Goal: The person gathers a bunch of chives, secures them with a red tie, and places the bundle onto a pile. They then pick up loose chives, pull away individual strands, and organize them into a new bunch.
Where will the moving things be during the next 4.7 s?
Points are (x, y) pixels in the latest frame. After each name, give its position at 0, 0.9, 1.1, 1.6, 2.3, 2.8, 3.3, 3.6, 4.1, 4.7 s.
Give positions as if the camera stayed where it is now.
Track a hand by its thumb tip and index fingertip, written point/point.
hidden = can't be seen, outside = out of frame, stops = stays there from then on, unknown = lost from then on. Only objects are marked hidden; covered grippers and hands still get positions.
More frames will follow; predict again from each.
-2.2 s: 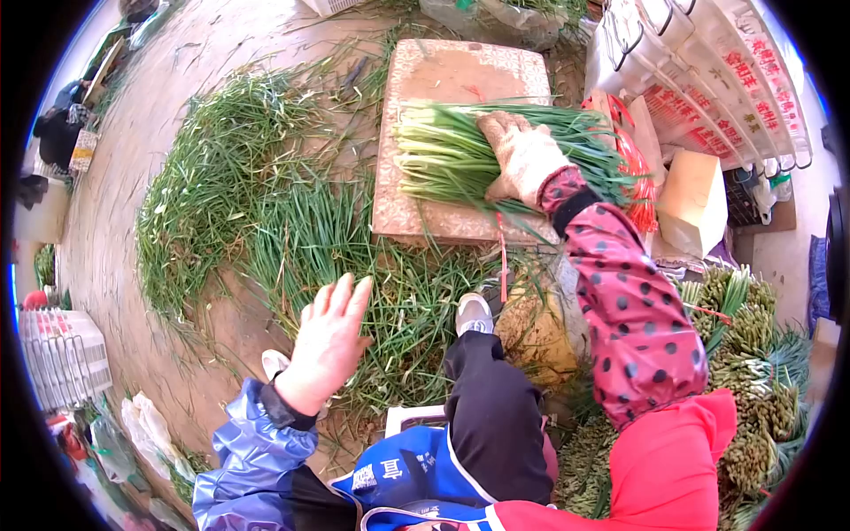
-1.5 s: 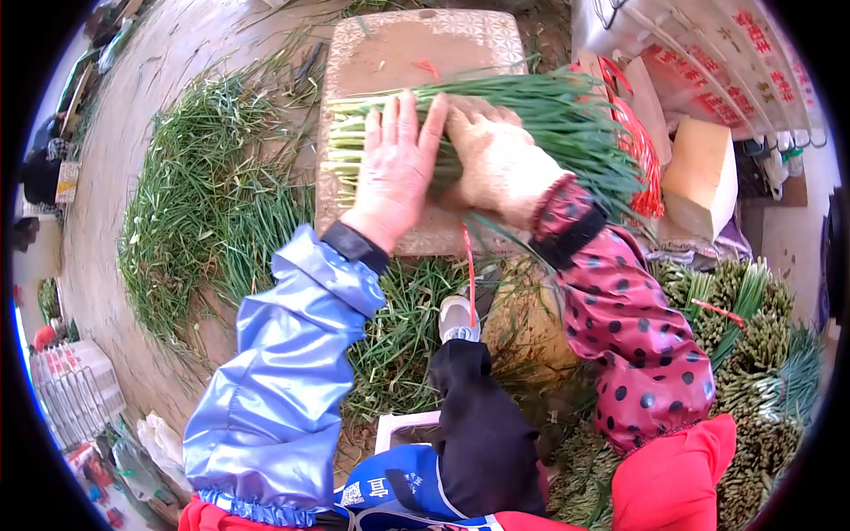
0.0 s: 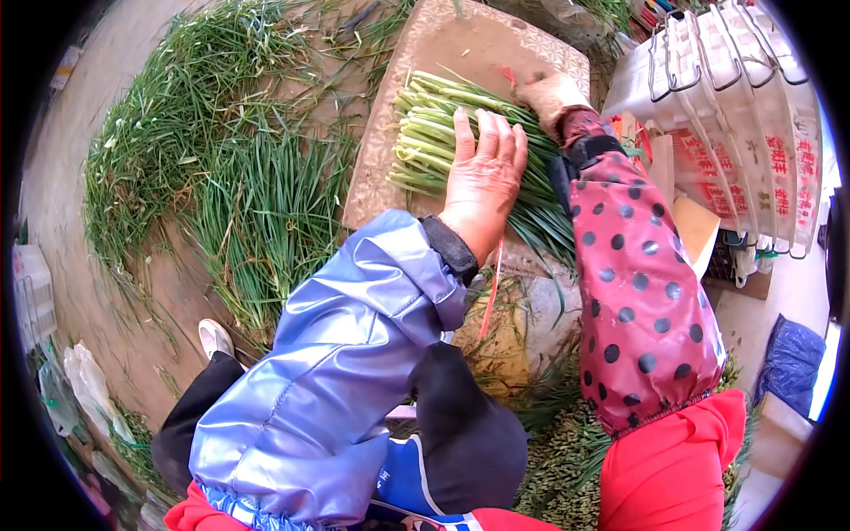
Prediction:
large bundle of trimmed chives: (494, 162) (496, 164) (499, 163) (528, 168) (527, 176) (525, 179) (516, 179) (523, 181) (525, 178) (530, 178)
red tie: (499, 259) (504, 74) (523, 96) (504, 252) (508, 256) (509, 257) (511, 251) (511, 256) (498, 243) (508, 210)
left hand: (500, 165)/(513, 124) (507, 162)/(513, 121) (503, 162)/(513, 120) (497, 154)/(498, 107) (439, 108)/(435, 95) (444, 97)/(441, 91) (422, 91)/(415, 89) (417, 255)/(447, 242) (476, 277)/(503, 261) (515, 235)/(513, 235)
right hand: (515, 92)/(527, 87) (510, 92)/(512, 90) (518, 106)/(520, 106) (532, 116)/(532, 114) (530, 116)/(531, 113) (526, 115)/(526, 109) stops

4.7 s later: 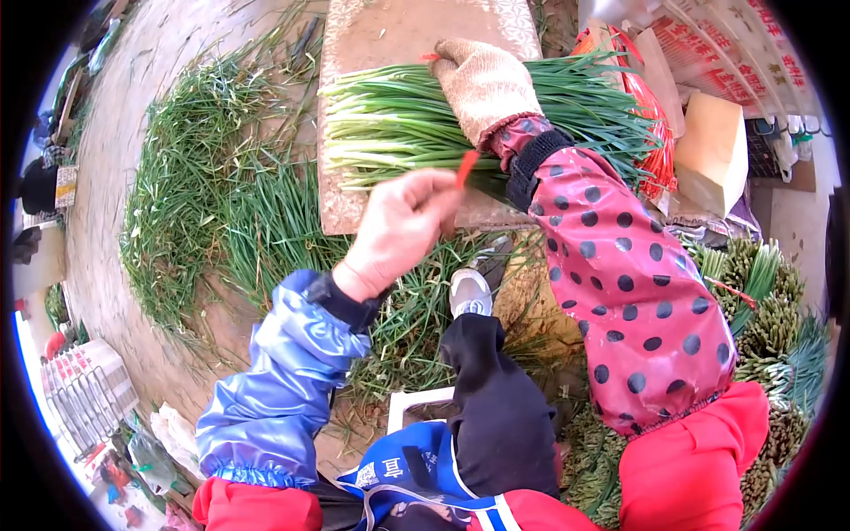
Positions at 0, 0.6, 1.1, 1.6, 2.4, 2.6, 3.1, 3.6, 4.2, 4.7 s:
large bundle of trimmed chives: (478, 126) (476, 119) (479, 121) (477, 120) (470, 124) (469, 119) (420, 141) (425, 162) (339, 143) (412, 157)
red tie: (466, 167) (450, 117) (448, 120) (452, 124) (460, 127) (455, 140) (465, 125) (475, 111) (416, 126) (470, 129)
left hand: (459, 193)/(463, 194) (443, 96)/(449, 106) (440, 95)/(446, 106) (441, 94)/(446, 100) (464, 118)/(439, 52) (456, 93)/(451, 82) (447, 118)/(444, 119) (420, 147)/(417, 137) (360, 143)/(364, 138) (429, 147)/(425, 139)
right hand: (442, 62)/(444, 56) (453, 63)/(446, 58) (451, 71)/(444, 61) (444, 74)/(437, 67) (440, 63)/(435, 70) (449, 42)/(446, 56) (464, 169)/(459, 66) (601, 190)/(578, 99) outside/(146, 67) (543, 243)/(542, 221)

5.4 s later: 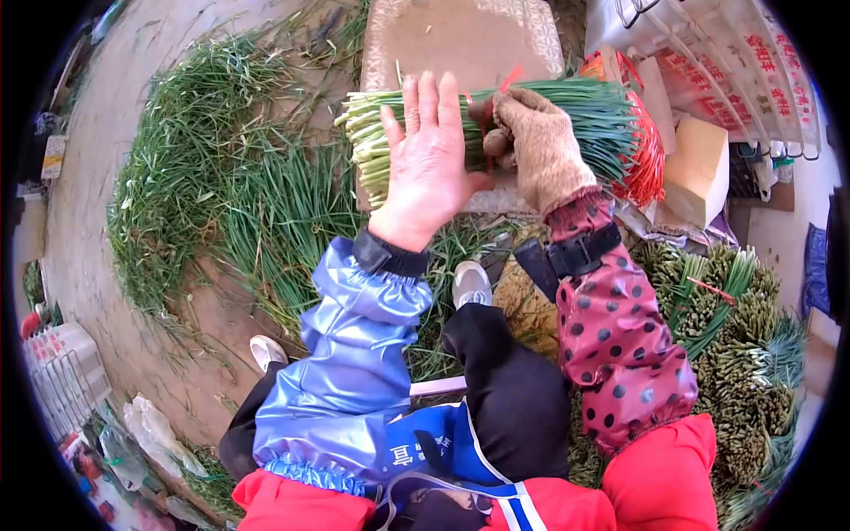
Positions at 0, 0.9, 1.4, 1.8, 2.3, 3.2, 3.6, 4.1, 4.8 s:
large bundle of trimmed chives: (491, 133) (497, 95) (513, 88) (533, 98) (556, 138) hidden hidden hidden hidden
red tie: (505, 90) (485, 108) (478, 85) (483, 122) (541, 130) hidden hidden hidden hidden
handful of loose chives: hidden hidden hidden hidden hidden hidden hidden (301, 276) (292, 257)
left hand: (477, 160)/(451, 85) (475, 132)/(468, 55) (468, 119)/(452, 67) (424, 174)/(454, 58) (484, 209)/(492, 140) (337, 336)/(340, 309) (343, 350)/(343, 318) unknown
right hand: (495, 99)/(483, 106) (529, 21)/(526, 35) (491, 125)/(473, 127) (546, 287)/(541, 261) (553, 185)/(508, 188) unknown

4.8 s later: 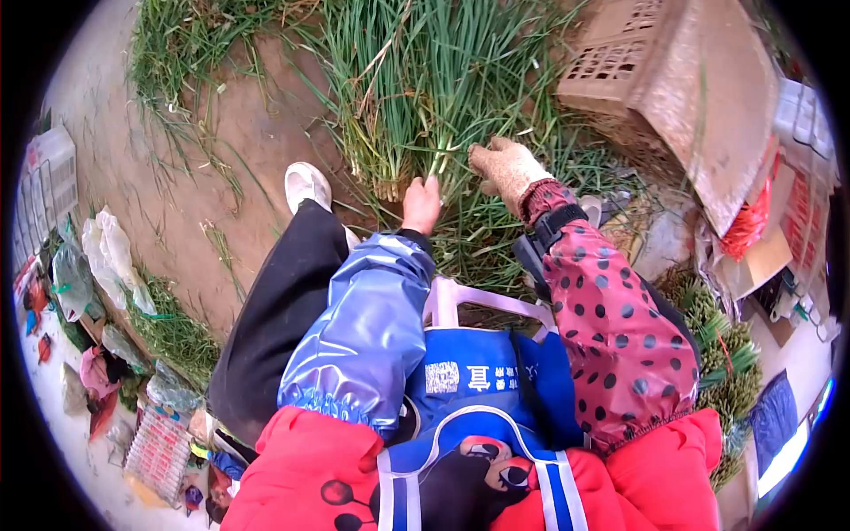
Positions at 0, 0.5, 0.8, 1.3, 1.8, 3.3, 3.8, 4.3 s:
handful of loose chives: (452, 86) (481, 79) (498, 62) (576, 287) outside (531, 392) (576, 496) outside
left hand: (430, 176)/(423, 183) (487, 201)/(489, 187) (418, 169)/(412, 157) (475, 309)/(394, 218) (462, 444)/(447, 410) (442, 306)/(440, 278) (453, 378)/(483, 354) (433, 466)/(467, 428)
right hand: (472, 152)/(488, 161) (479, 163)/(514, 135) (489, 163)/(511, 134) (490, 328)/(494, 272) (469, 469)/(475, 416) (451, 364)/(460, 309) (467, 428)/(459, 417) outside

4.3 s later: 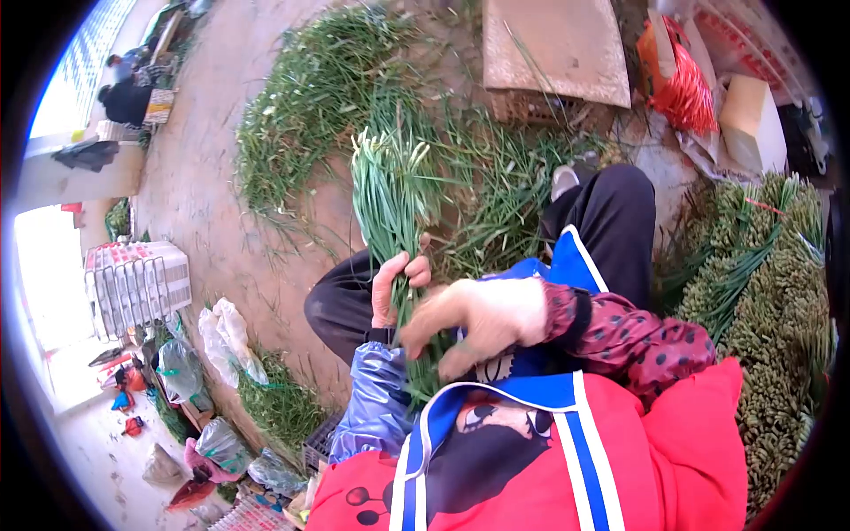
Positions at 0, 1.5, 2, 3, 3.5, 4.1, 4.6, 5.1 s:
handful of loose chives: (396, 226) (435, 309) (400, 313) (438, 319) (421, 328) (422, 311) (411, 315) (413, 324)
left hand: (402, 255)/(425, 239) (419, 408)/(421, 381) (407, 402)/(413, 372) (419, 405)/(421, 379) (411, 394)/(415, 370) (387, 381)/(400, 350) (375, 378)/(390, 352) (379, 376)/(395, 353)
right hand: (446, 345)/(419, 335) (626, 65)/(626, 59) (444, 274)/(435, 226) (548, 134)/(553, 122) (453, 279)/(452, 240) (486, 204)/(488, 193) (481, 206)/(495, 175) (514, 209)/(516, 204)

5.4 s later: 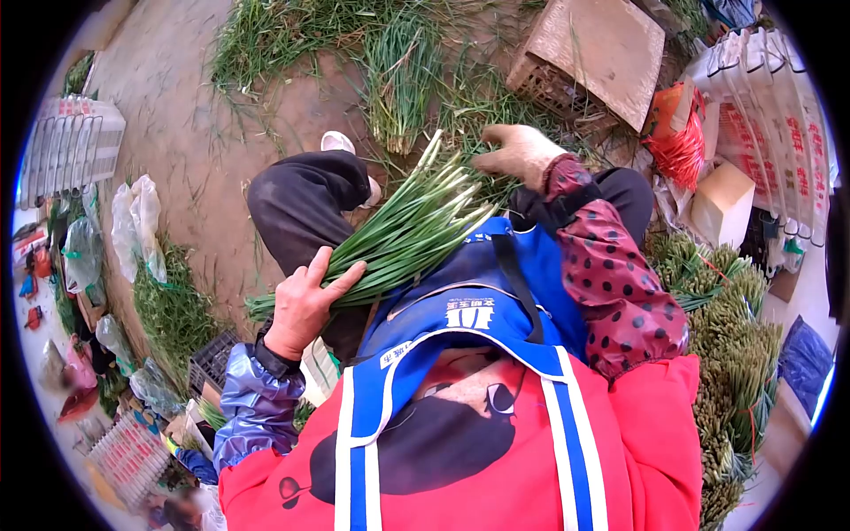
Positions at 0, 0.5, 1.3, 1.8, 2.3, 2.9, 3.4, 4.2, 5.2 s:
handful of loose chives: (396, 236) (395, 239) (388, 205) (358, 192) (377, 192) (338, 178) (325, 164) (338, 160) (453, 227)
left hand: (330, 288)/(363, 263) (330, 286)/(362, 263) (314, 277)/(326, 237) (312, 277)/(315, 247) (312, 281)/(322, 254) (300, 266)/(319, 248) (294, 254)/(323, 232) (303, 249)/(329, 230) (362, 288)/(364, 210)
right hand: (483, 165)/(491, 140) (534, 146)/(533, 140) (487, 149)/(472, 128) (490, 111)/(479, 78) (469, 94)/(462, 83) (510, 116)/(502, 90) (390, 252)/(376, 231) (388, 212)/(379, 204) (519, 130)/(458, 122)

